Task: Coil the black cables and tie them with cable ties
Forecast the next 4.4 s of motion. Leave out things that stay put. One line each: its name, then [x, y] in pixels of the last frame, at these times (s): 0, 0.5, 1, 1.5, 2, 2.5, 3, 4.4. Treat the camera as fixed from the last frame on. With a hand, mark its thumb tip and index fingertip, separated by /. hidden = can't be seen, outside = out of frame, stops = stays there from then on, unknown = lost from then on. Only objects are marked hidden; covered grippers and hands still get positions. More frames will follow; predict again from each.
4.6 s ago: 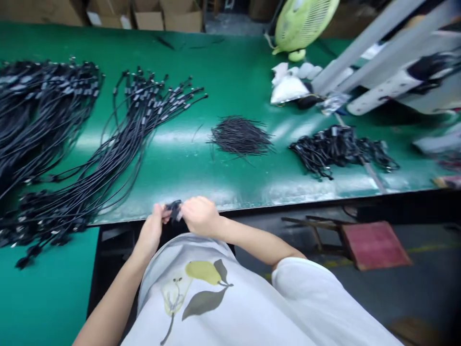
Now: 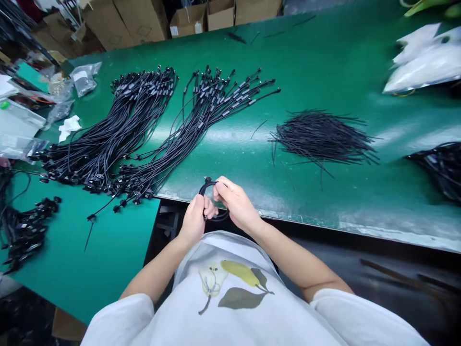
black cable: [212, 200] [214, 208] [215, 205] [222, 214] [228, 210] [198, 190] [193, 187] [227, 240]
left hand: [200, 193]/[206, 209] [208, 205]/[211, 214] [223, 212]/[222, 199] [222, 222]/[232, 225] [230, 208]/[238, 221] [191, 179]/[200, 187] [188, 181]/[199, 190] [240, 234]/[233, 245]
right hand: [217, 182]/[217, 195] [222, 183]/[220, 200] [203, 202]/[209, 197] [212, 187]/[216, 190] [219, 185]/[221, 188] [205, 209]/[206, 188] [205, 206]/[204, 190] [235, 235]/[240, 236]

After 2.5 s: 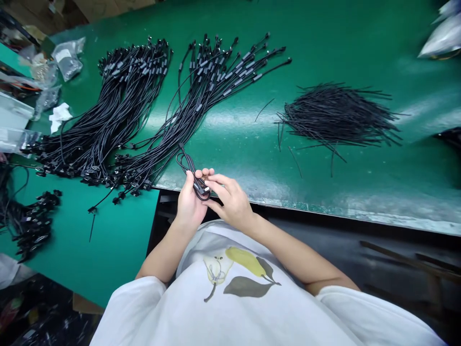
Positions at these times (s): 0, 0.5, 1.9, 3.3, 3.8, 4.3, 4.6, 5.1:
black cable: [196, 180] [191, 178] [228, 230] [216, 166] [230, 170] [230, 195] [232, 193] [219, 168]
black twist tie: hidden hidden hidden [200, 172] [217, 168] [222, 160] stops
left hand: [188, 168]/[198, 177] [185, 170]/[197, 180] [242, 224]/[234, 234] [218, 173]/[222, 167] [227, 176]/[234, 175] [235, 193]/[230, 200] [239, 196]/[231, 200] [213, 161]/[231, 159]
right hand: [204, 199]/[205, 178] [204, 196]/[202, 180] [237, 225]/[242, 225] [271, 164]/[265, 167] [235, 184]/[235, 189] [233, 198]/[232, 194] [235, 200]/[238, 198] [221, 172]/[224, 180]

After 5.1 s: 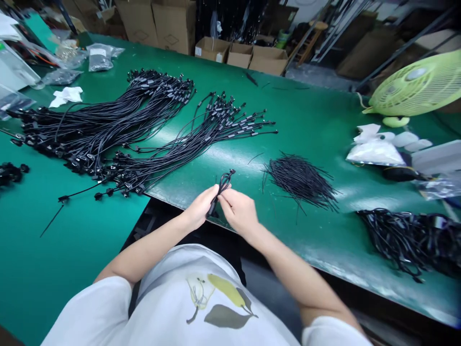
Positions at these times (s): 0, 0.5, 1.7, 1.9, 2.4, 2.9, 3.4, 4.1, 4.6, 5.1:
black cable: [220, 190] [215, 204] [247, 208] [251, 207] [457, 218] hidden hidden hidden hidden hidden
black cable: hidden hidden hidden hidden hidden hidden hidden [174, 126] [177, 86] [164, 110]
left hand: [219, 183]/[232, 186] [213, 186]/[224, 211] [245, 211]/[239, 225] [246, 213]/[238, 225] [247, 198]/[247, 182] [289, 177]/[297, 172] [169, 143]/[166, 141] [162, 125]/[168, 126] [130, 97]/[133, 102] [146, 122]/[145, 125]
right hand: [221, 194]/[221, 202] [221, 208]/[220, 215] [253, 194]/[248, 194] [254, 198]/[240, 199] [442, 220]/outside [277, 202]/[274, 202] [259, 181]/[257, 182] [184, 125]/[185, 124] [222, 87]/[226, 89] [183, 107]/[183, 112]

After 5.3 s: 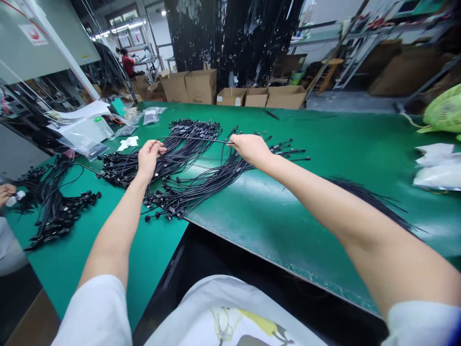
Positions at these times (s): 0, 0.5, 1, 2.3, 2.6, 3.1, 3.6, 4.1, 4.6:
black cable: [194, 138] [220, 151] [251, 218] [232, 188] [252, 215] [257, 230] [259, 262] [273, 263] [271, 259]
left hand: [167, 151]/[171, 155] [162, 153]/[161, 159] [242, 214]/[251, 216] [207, 182]/[212, 181] [254, 226]/[254, 231] [250, 229]/[248, 242] [259, 267]/[254, 277] [274, 264]/[276, 274] [272, 259]/[264, 270]
right hand: [231, 142]/[233, 143] [284, 154]/[282, 159] [260, 195]/[265, 197] [278, 235]/[280, 238] [256, 234]/[261, 242] [269, 214]/[261, 226] [262, 230]/[249, 231] [278, 222]/[269, 231] [272, 267]/[264, 259]

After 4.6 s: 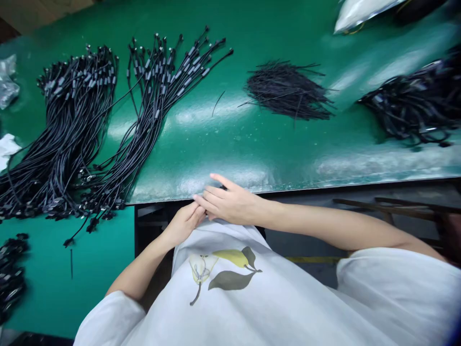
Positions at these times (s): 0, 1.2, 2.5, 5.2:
black cable: [207, 206] [212, 174] [196, 182] hidden
left hand: [205, 206]/[205, 217] [214, 181]/[217, 183] [193, 192]/[196, 176] unknown
right hand: [207, 214]/[201, 209] [267, 129]/[264, 132] [201, 185]/[202, 186] unknown

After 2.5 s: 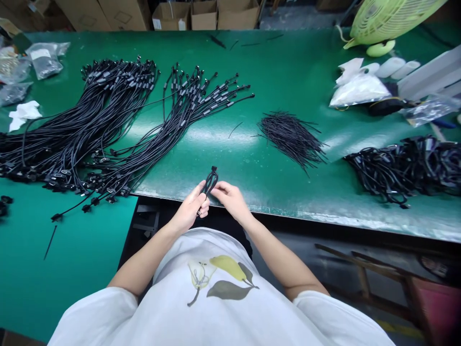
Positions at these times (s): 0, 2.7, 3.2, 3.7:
black cable: [209, 185] hidden hidden [226, 182]

